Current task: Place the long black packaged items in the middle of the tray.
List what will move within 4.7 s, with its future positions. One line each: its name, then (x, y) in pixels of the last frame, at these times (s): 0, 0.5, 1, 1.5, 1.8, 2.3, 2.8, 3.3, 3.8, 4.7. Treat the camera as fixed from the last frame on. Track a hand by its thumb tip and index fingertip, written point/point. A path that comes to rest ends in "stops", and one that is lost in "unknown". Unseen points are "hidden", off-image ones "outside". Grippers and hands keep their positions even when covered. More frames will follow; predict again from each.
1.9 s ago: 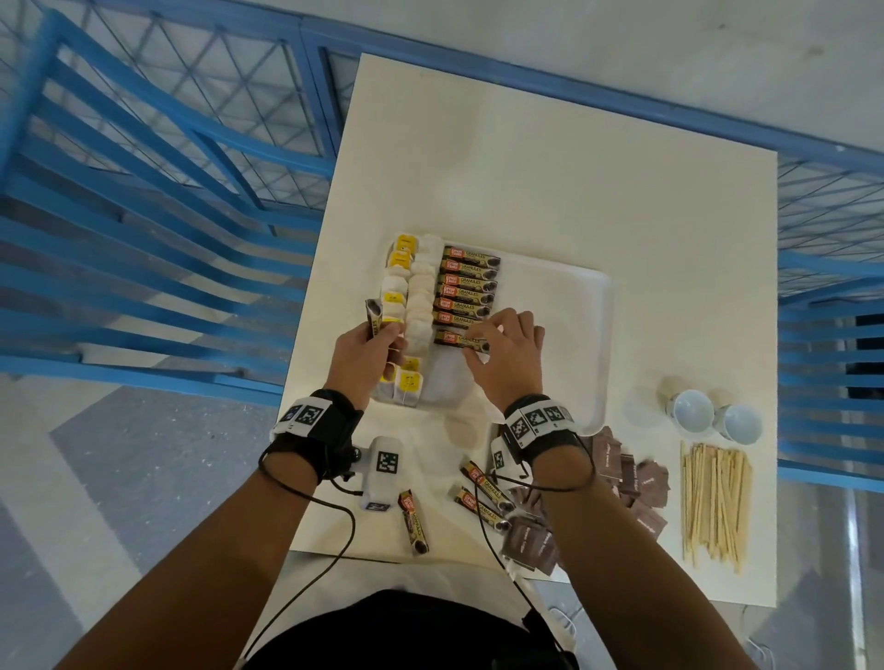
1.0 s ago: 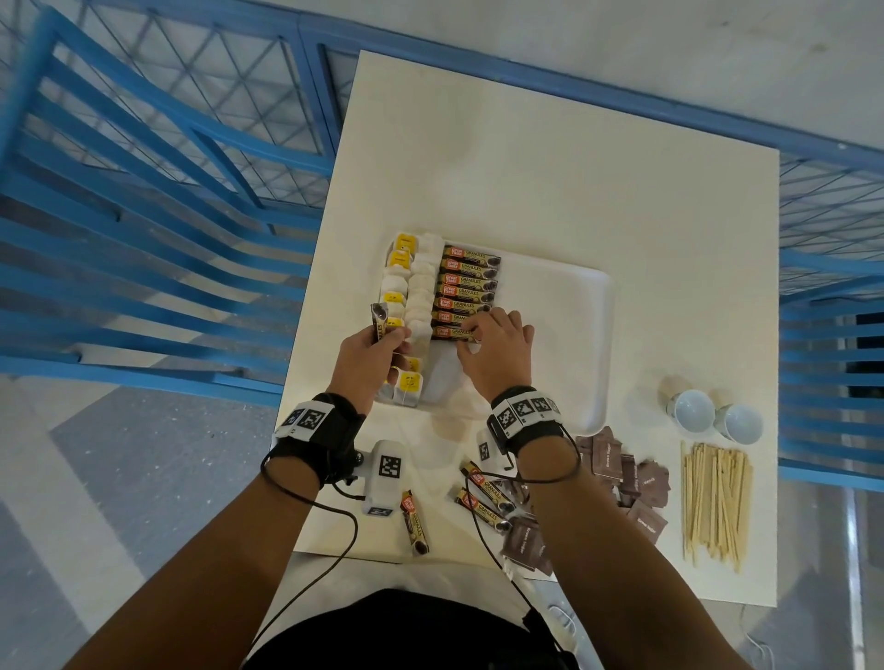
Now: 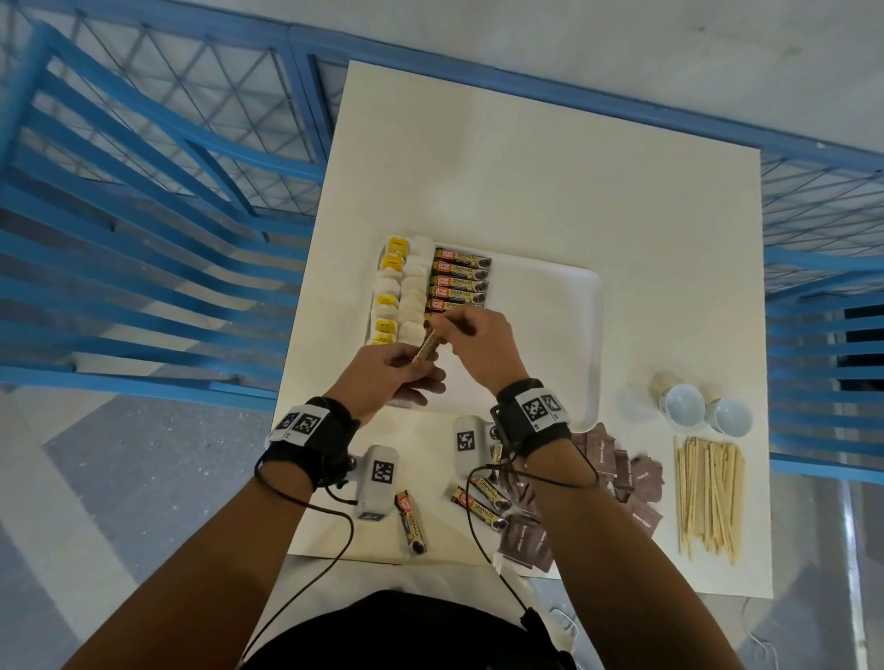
long black sachet: (427, 347) (430, 344) (454, 350) (448, 361) (448, 360) (436, 353) (436, 353) (457, 361) (446, 350) (448, 350)
long black sachet: (490, 490) (490, 490) (490, 490) (490, 490) (490, 490) (490, 490) (490, 490) (490, 490) (490, 490) (469, 522)
left hand: (429, 363)/(434, 358) (405, 341)/(408, 348) (396, 344)/(404, 354) (397, 354)/(404, 360) (406, 357)/(407, 362) (437, 354)/(427, 345) (427, 350)/(418, 347) (398, 347)/(398, 355) (398, 354)/(402, 361) (417, 536)/(433, 511)
right hand: (435, 316)/(437, 326) (421, 353)/(427, 337) (456, 358)/(462, 345) (454, 373)/(458, 362) (460, 375)/(460, 358) (446, 367)/(449, 353) (438, 364)/(441, 348) (464, 370)/(467, 358) (451, 359)/(452, 348) (483, 491)/(490, 469)

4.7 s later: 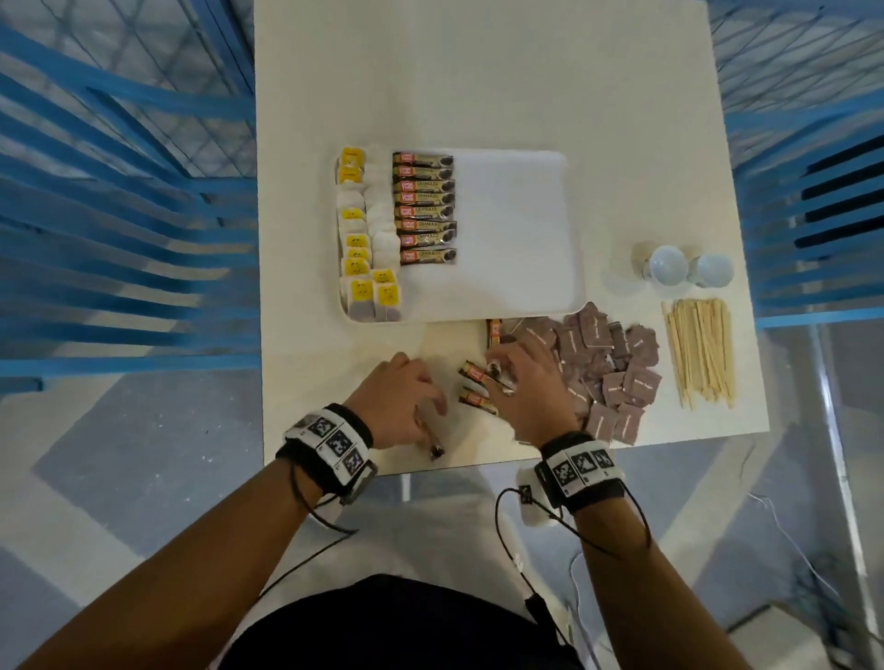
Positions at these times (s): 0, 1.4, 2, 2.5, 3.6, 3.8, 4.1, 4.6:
long black sachet: (495, 334) (480, 353) (464, 352) (458, 319) (433, 264) (435, 263) (429, 270) (422, 268)
long black sachet: (481, 376) (420, 334) (428, 312) (425, 303) (373, 257) (361, 263) (358, 274) (357, 271)
long black sachet: (478, 401) (419, 349) (417, 314) (416, 310) (367, 273) (357, 280) (354, 291) (354, 289)
long black sachet: (430, 438) (422, 358) hidden hidden hidden hidden hidden hidden
left hand: (432, 437)/(443, 412) (414, 324)/(422, 319) (444, 318)/(439, 327) (447, 305)/(443, 310) (396, 265)/(402, 278) (383, 269)/(392, 283) (378, 284)/(384, 297) (382, 282)/(385, 297)
right hand: (488, 381)/(491, 359) (501, 329)/(494, 322) (472, 331)/(480, 339) (460, 319)/(467, 326) (437, 272)/(430, 255) (440, 270)/(441, 255) (437, 278)/(442, 266) (432, 276)/(437, 264)

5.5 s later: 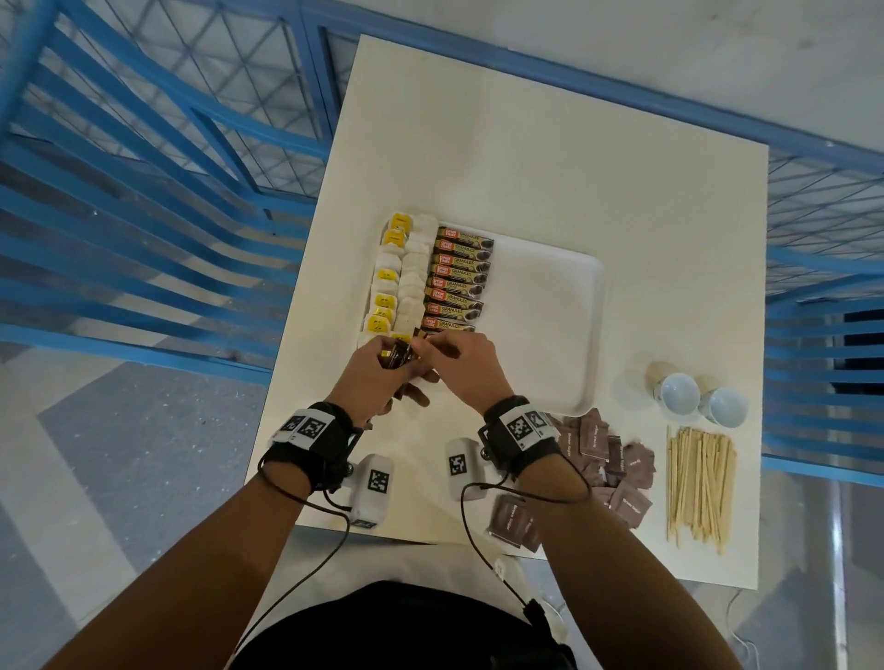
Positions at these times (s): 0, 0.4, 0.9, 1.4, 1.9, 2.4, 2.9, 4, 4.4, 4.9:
long black sachet: (405, 351) (437, 350) (439, 357) (436, 356) (435, 354) hidden hidden (438, 352) stops
long black sachet: (392, 354) (385, 351) (379, 354) (392, 355) (404, 356) (416, 357) (425, 367) (440, 370) stops
left hand: (429, 356)/(417, 349) (418, 349)/(416, 352) (407, 350)/(407, 362) (382, 365)/(392, 370) (383, 367)/(393, 369) (421, 362)/(432, 357) (424, 365)/(426, 359) (399, 364)/(400, 363) (398, 367)/(399, 368) (384, 370)/(396, 363)
right hand: (418, 339)/(420, 349) (432, 329)/(434, 333) (434, 364)/(437, 350) (441, 363)/(445, 356) (438, 363)/(446, 351) (426, 339)/(427, 344) (446, 337)/(444, 329) (449, 376)/(455, 361) (441, 376)/(454, 366) (448, 372)/(456, 361)

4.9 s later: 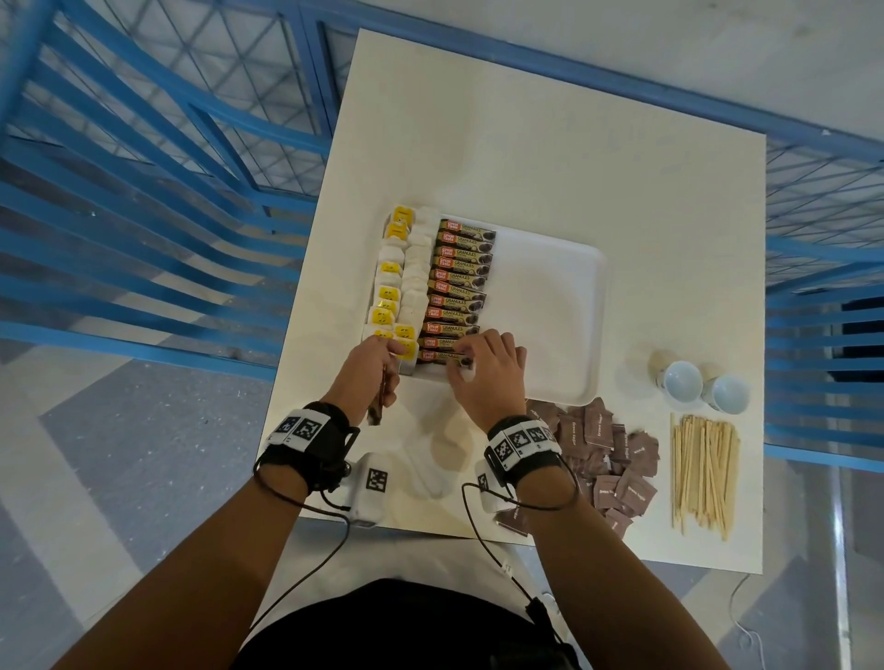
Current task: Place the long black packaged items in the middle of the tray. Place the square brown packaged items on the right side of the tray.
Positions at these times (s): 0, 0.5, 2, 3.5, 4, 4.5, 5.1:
long black sachet: (377, 399) (415, 364) (441, 370) stops
bunch of square brown packets: (584, 432) (584, 432) (584, 432) (573, 448) (589, 452) (608, 453) (571, 398)
left hand: (390, 361)/(402, 354) (403, 340)/(400, 329) (389, 346)/(393, 350) (538, 449)/(546, 414) (546, 453)/(552, 420) (547, 421)/(544, 412) (540, 394)/(555, 365)
right hand: (453, 362)/(461, 351) (420, 368)/(418, 356) (447, 377)/(450, 363) (570, 452)/(587, 422) (610, 446)/(598, 430) (641, 436)/(629, 419) (587, 391)/(579, 373)

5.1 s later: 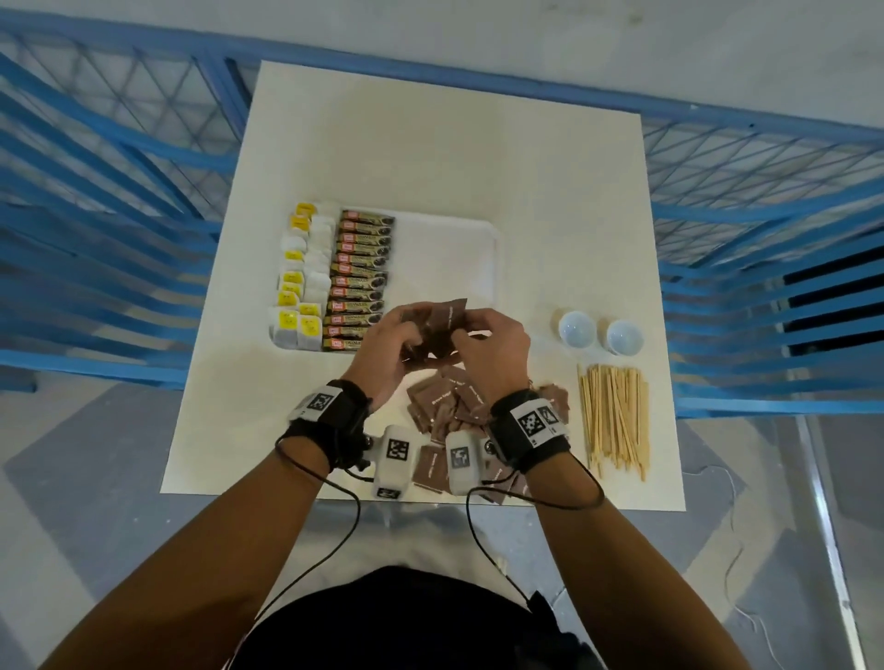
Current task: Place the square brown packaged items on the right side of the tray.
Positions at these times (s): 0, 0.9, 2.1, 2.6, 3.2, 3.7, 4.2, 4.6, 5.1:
bunch of square brown packets: (434, 333) (332, 264) (334, 259) (335, 259) (339, 250) (339, 246) (333, 255) stops
square brown packet: hidden (357, 260) (404, 217) (402, 214) (394, 192) stops
square brown packet: hidden hidden hidden hidden (367, 251) (375, 243) (415, 231) stops
left hand: (419, 341)/(434, 315) (349, 265)/(350, 245) (340, 262)/(340, 252) (344, 261)/(341, 253) (359, 258)/(346, 250) (352, 249)/(346, 240) (348, 262)/(345, 253) stops
right hand: (462, 333)/(455, 320) (387, 268)/(382, 265) (413, 223)/(427, 218) (426, 213)/(435, 212) (370, 238)/(371, 240) (373, 246)/(379, 248) (418, 231)/(423, 237) (411, 234)/(424, 232) (405, 231)/(427, 226)

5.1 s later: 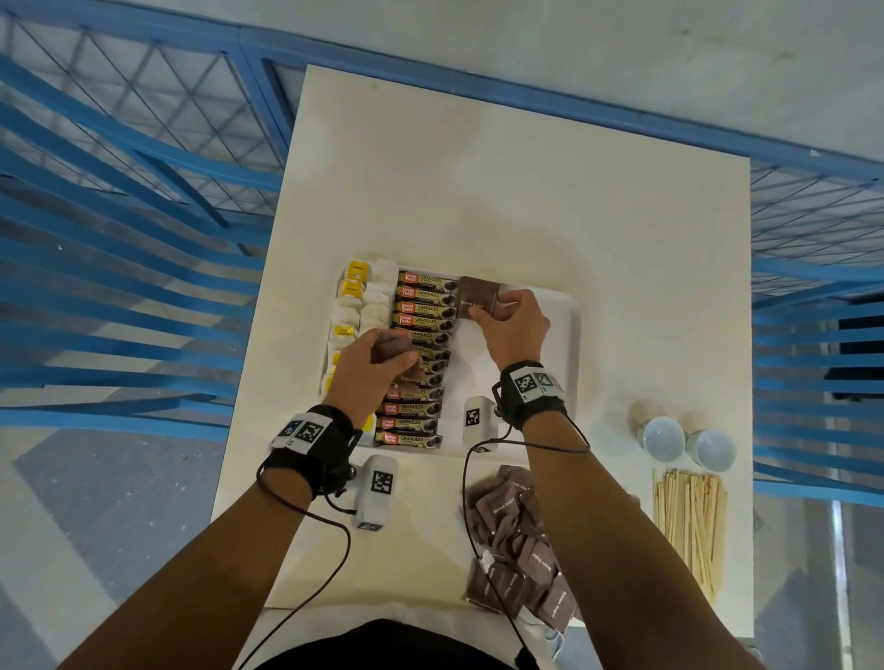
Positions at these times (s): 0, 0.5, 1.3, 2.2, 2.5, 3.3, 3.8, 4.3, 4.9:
bunch of square brown packets: (396, 354) (415, 350) (410, 343) (402, 360) (405, 358) (401, 357) (402, 355) (422, 356) (411, 355)
square brown packet: hidden hidden (436, 346) (475, 320) (475, 316) stops
left hand: (410, 358)/(407, 343) (421, 352)/(419, 339) (420, 334)/(414, 324) (417, 353)/(416, 350) (418, 352)/(418, 351) (416, 352)/(416, 349) (418, 348)/(418, 347) (423, 365)/(429, 336) (417, 338)/(422, 343)
right hand: (473, 306)/(499, 300) (454, 320)/(452, 319) (444, 339)/(434, 330) (486, 318)/(484, 311) (487, 314)/(492, 305) (468, 323)/(495, 319) (476, 321)/(495, 324) (460, 327)/(459, 328) (451, 354)/(454, 348)

